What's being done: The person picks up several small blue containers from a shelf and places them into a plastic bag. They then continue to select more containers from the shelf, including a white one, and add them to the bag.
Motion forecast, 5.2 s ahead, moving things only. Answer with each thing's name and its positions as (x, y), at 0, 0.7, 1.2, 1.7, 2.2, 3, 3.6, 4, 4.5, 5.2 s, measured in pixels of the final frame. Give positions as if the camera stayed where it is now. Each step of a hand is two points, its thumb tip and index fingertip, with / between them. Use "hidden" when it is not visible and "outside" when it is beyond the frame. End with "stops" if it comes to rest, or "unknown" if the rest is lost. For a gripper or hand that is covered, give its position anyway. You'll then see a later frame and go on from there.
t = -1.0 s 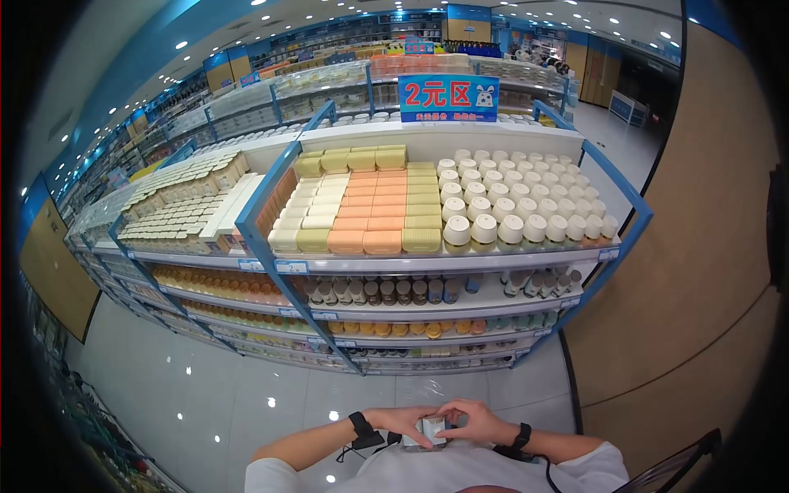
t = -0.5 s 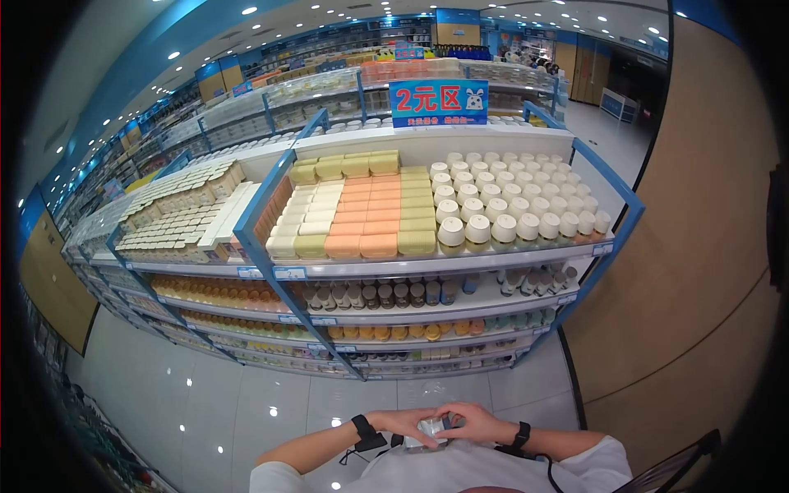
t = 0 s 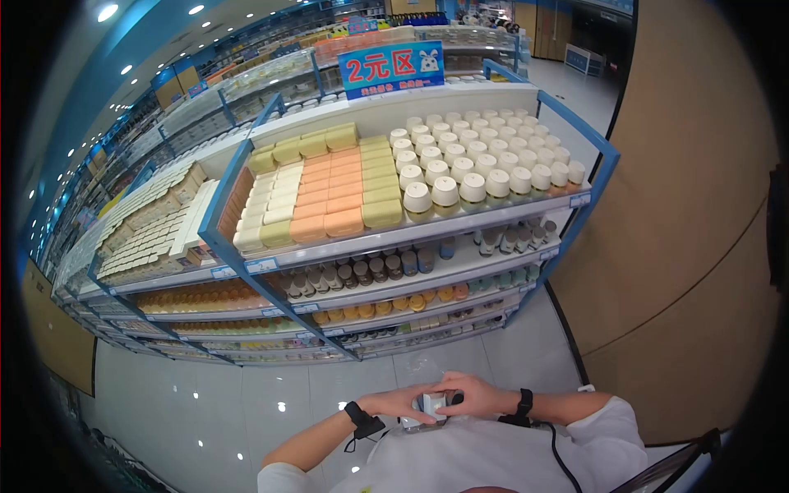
small white container: (433, 404) (445, 391) (463, 358) (457, 355) (481, 304) (469, 249) stops
small blue container: hidden (425, 399) (430, 398) (421, 403) (429, 381) (434, 365) stops
clear plastic bag with containers: (413, 422) (412, 410) (409, 409) (397, 412) (408, 393) (419, 382) stops
left hand: (434, 424)/(447, 392) (431, 420)/(444, 382) (423, 419)/(439, 382) (410, 423)/(434, 388) (420, 395)/(438, 365) (433, 378)/(436, 350) (403, 346)/(425, 351) (404, 342)/(426, 346) (422, 349)/(425, 344) (422, 352)/(422, 346)
right hand: (440, 412)/(431, 393) (450, 400)/(441, 374) (463, 362)/(460, 337) (460, 351)/(462, 332) (486, 298)/(483, 290) (468, 253)/(465, 240) (448, 319)/(445, 308) (431, 372)/(428, 355) (440, 378)/(448, 367) (431, 381)/(443, 368)

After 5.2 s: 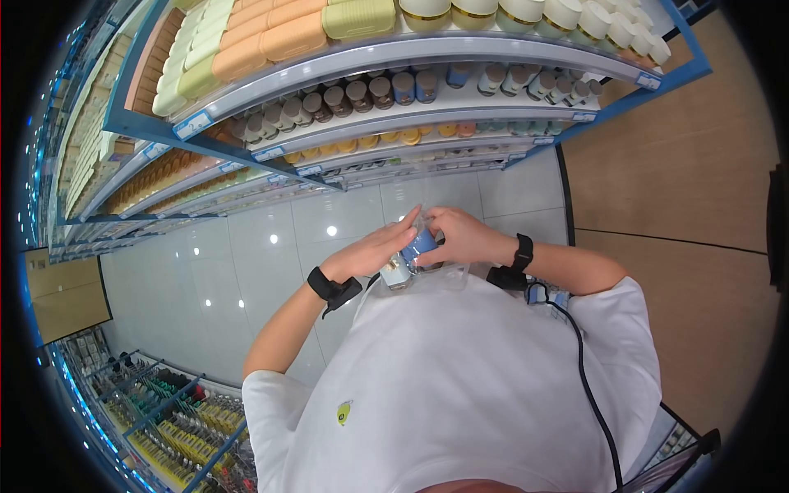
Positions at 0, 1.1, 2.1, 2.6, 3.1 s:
small blue container: (422, 242) (440, 232) (436, 248) (437, 250) (430, 254)
left hand: (413, 229)/(414, 210) (421, 243)/(428, 233) (421, 248)/(416, 251) (423, 249)/(420, 251) (416, 256)/(415, 254)
right hand: (422, 265)/(439, 245) (437, 253)/(441, 226) (456, 240)/(447, 230) (477, 150)/(473, 141) (465, 93)/(462, 85)

